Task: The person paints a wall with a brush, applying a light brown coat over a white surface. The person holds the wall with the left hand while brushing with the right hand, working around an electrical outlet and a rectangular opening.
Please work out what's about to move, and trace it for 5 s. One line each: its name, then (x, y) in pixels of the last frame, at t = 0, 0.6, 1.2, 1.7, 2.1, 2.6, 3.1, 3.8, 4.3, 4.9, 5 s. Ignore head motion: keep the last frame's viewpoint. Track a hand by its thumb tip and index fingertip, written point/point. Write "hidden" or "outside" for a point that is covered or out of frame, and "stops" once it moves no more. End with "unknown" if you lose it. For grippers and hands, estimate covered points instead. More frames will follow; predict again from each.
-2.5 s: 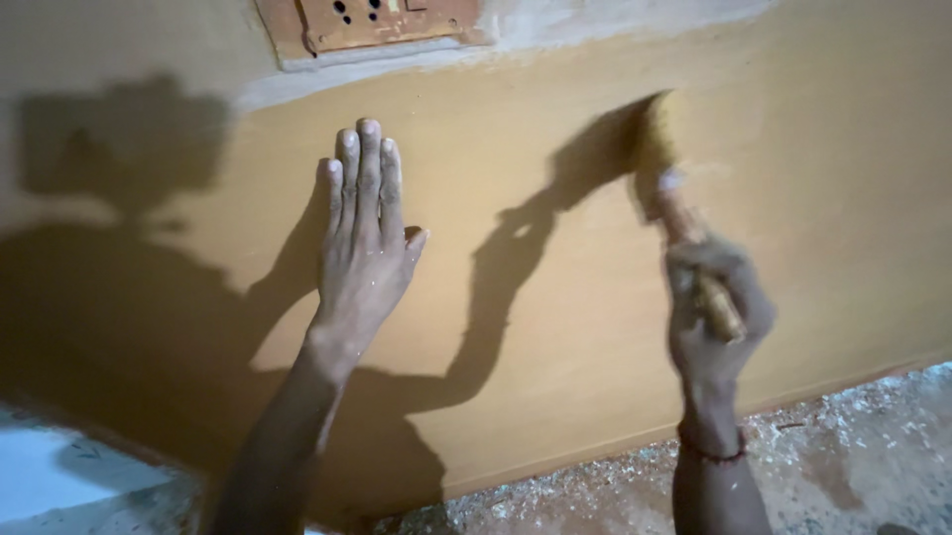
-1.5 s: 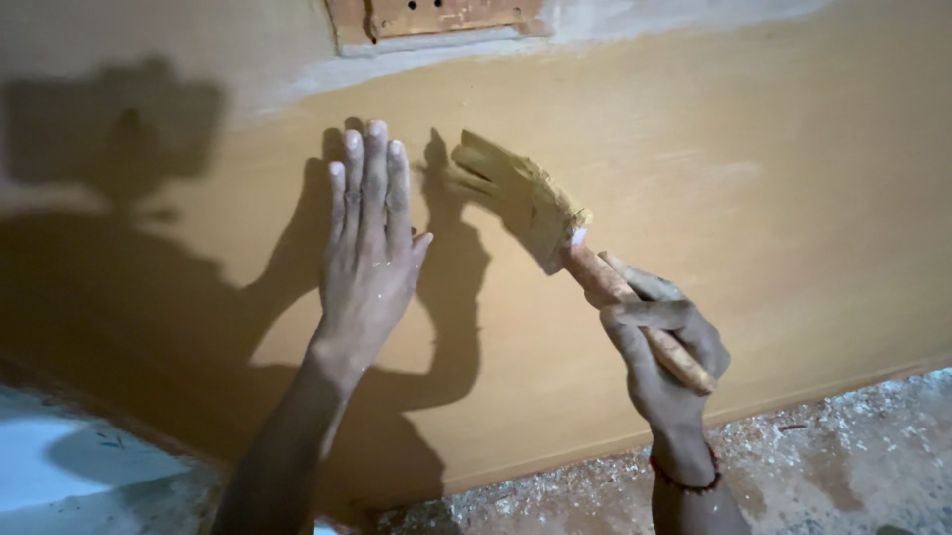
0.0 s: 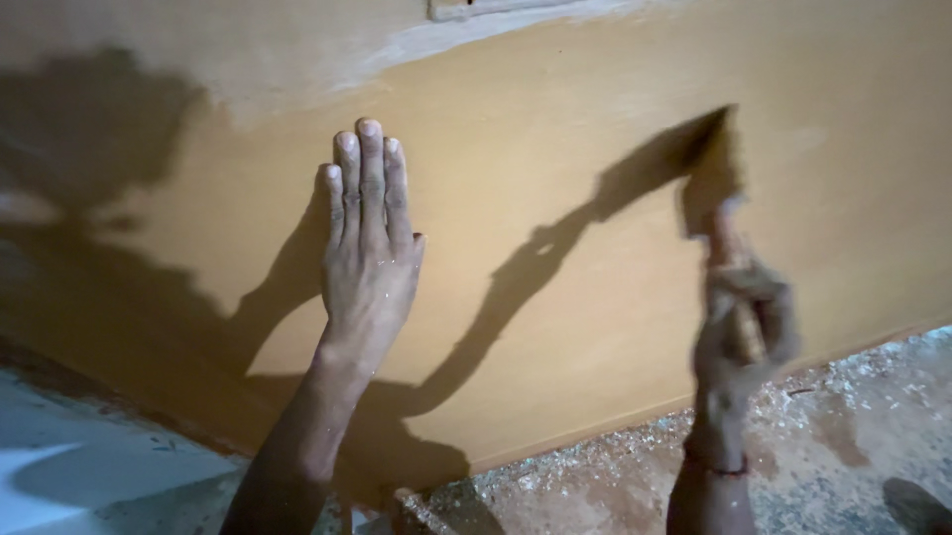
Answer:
wooden-handled paintbrush: (720, 223) (777, 250) (599, 315) (815, 265) (564, 326) (794, 279) (629, 291) (613, 325) (828, 282) (697, 275) (773, 280)
left hand: (420, 235)/(385, 141) (437, 253)/(427, 170) (450, 271)/(429, 194) (465, 279)/(448, 197) (427, 305)/(392, 225) (408, 327)/(380, 258) (441, 305)/(429, 233) (465, 295)/(450, 228) (433, 299)/(423, 229) (368, 326)/(335, 255) (322, 332)/(290, 257)
right hand: (717, 282)/(724, 282) (782, 309)/(782, 304) (642, 363)/(644, 354) (794, 297)/(801, 297) (593, 377)/(592, 377) (775, 308)/(773, 299) (657, 330)/(655, 326) (649, 366)/(646, 364) (800, 321)/(802, 316) (711, 314)/(705, 310) (758, 321)/(752, 316)

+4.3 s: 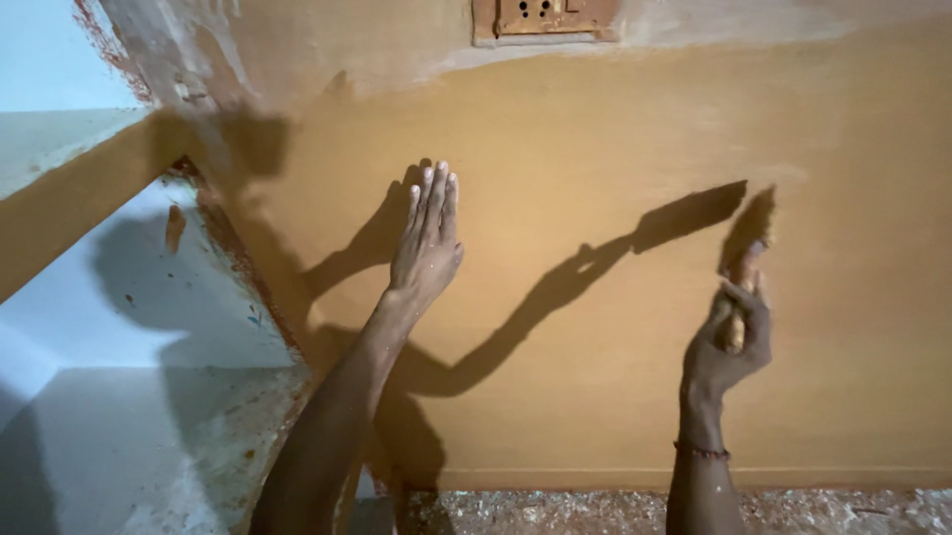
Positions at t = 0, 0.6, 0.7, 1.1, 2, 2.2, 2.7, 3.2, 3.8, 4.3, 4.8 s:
wooden-handled paintbrush: (747, 265) (640, 244) (691, 248) (561, 227) (496, 242) (397, 264) (539, 256) (378, 241) (548, 200) (448, 172) (553, 185)
left hand: (448, 239)/(445, 176) (398, 240)/(385, 175) (368, 237)/(360, 174) (308, 222)/(311, 172) (289, 206)/(281, 155) (286, 195)/(275, 144) (286, 193)/(275, 143) (290, 195)/(282, 149) stops
right hand: (724, 297)/(724, 291) (648, 278)/(644, 273) (678, 281)/(673, 276) (558, 270)/(555, 270) (501, 290)/(493, 291) (422, 308)/(413, 310) (517, 296)/(511, 292) (401, 287)/(391, 289) (536, 236)/(529, 233) (467, 209)/(459, 208) (563, 227)/(556, 220)

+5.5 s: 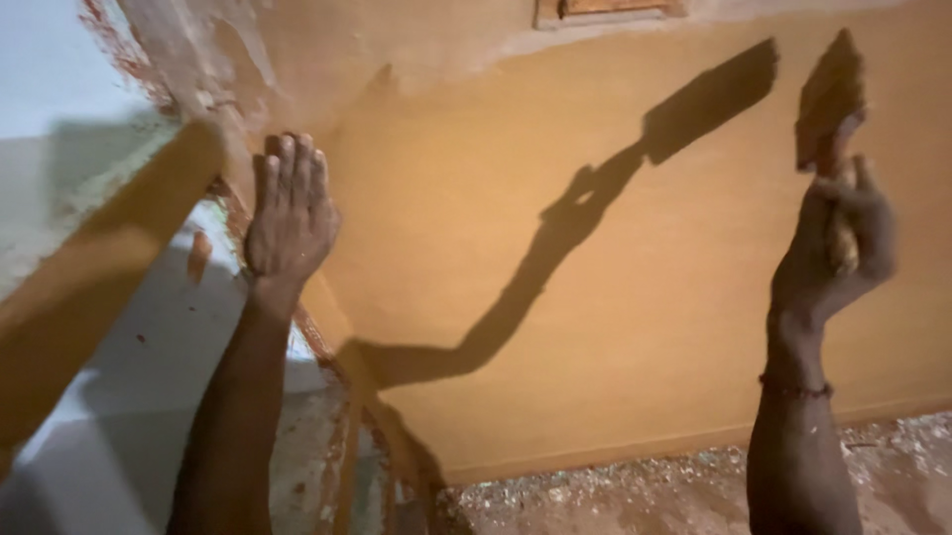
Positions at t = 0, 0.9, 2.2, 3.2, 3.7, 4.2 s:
wooden-handled paintbrush: (831, 152) outside (838, 153) (860, 167) outside (912, 180)
left hand: (330, 205)/(311, 153) (513, 119)/(525, 51) (575, 119)/(606, 43) (747, 62)/outside (741, 77)/(788, 4) (831, 63)/outside
right hand: (824, 186)/(824, 189) outside (859, 195)/(866, 193) (893, 208)/(903, 210) outside (946, 218)/outside

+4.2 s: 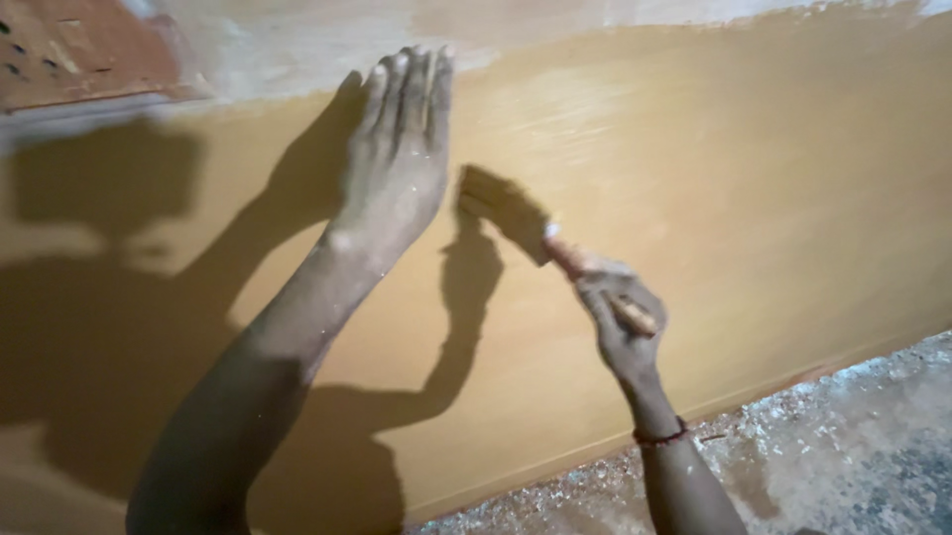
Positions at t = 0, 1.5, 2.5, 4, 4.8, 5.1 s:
wooden-handled paintbrush: (555, 248) (741, 186) (770, 179) (825, 222) (929, 230) (750, 285)
left hand: (416, 135)/(436, 53) (477, 139)/(517, 54) (622, 122)/(675, 42) (636, 160)/(674, 95) (658, 199)/(695, 121) (731, 192)/(781, 114)
right hand: (588, 287)/(591, 287) (761, 224)/(760, 224) (803, 215)/(806, 216) (831, 258)/(837, 257) (916, 259)/(917, 260) (771, 318)/(773, 313)

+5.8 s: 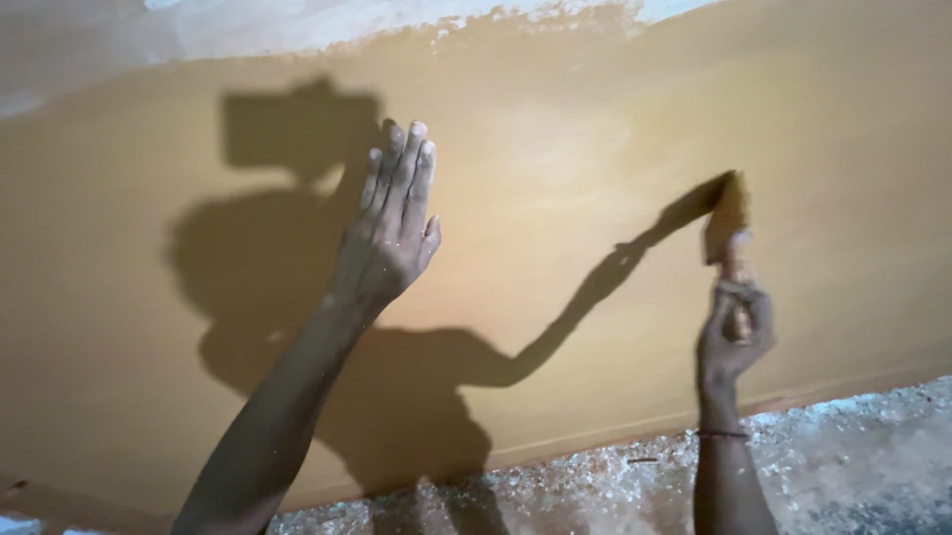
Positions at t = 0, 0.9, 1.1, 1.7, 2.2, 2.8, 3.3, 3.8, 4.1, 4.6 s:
wooden-handled paintbrush: (733, 256) (676, 206) (571, 250) outside (695, 210) (898, 164) (862, 203) (786, 222) (778, 215) outside
left hand: (436, 218)/(423, 144) (437, 190)/(433, 104) (443, 177)/(457, 96) (496, 161)/(500, 72) (610, 119)/(649, 33) (606, 111)/(655, 33) (651, 101)/(702, 9) (633, 110)/(685, 22) (652, 112)/(703, 24) (684, 93)/(736, 7)
right hand: (717, 288)/(720, 289) (690, 251)/(687, 254) (611, 290)/(611, 289) outside (736, 249)/(737, 249) (895, 209)/(901, 213) (875, 247)/(875, 239) (810, 265)/(809, 268) (818, 258)/(813, 256) outside

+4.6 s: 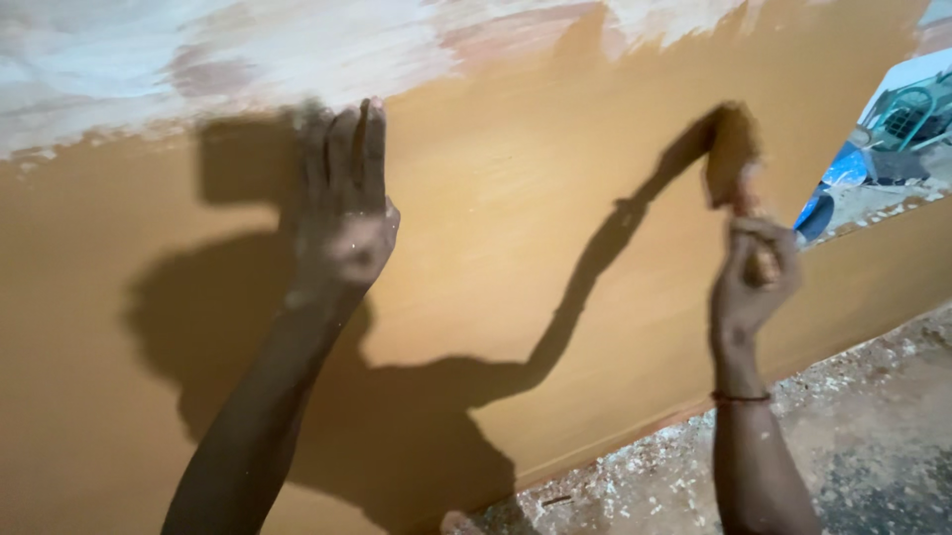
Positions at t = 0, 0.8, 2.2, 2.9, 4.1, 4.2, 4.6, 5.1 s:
wooden-handled paintbrush: (744, 195) (899, 143) outside (852, 179) (914, 202) (867, 204) (733, 268) (858, 234)
left hand: (373, 192)/(376, 106) (508, 162)/(526, 85) (581, 161)/(623, 72) (621, 146)/(655, 69) (641, 199)/(680, 122) (643, 201)/(681, 124) (671, 189)/(708, 111) (677, 202)/(704, 126)
right hand: (734, 230)/(733, 232) (890, 175)/(883, 174) (935, 152)/(937, 151) (867, 218)/(869, 218) (907, 229)/(908, 235) (863, 237)/(866, 238) (772, 301)/(777, 292) (865, 267)/(868, 268)

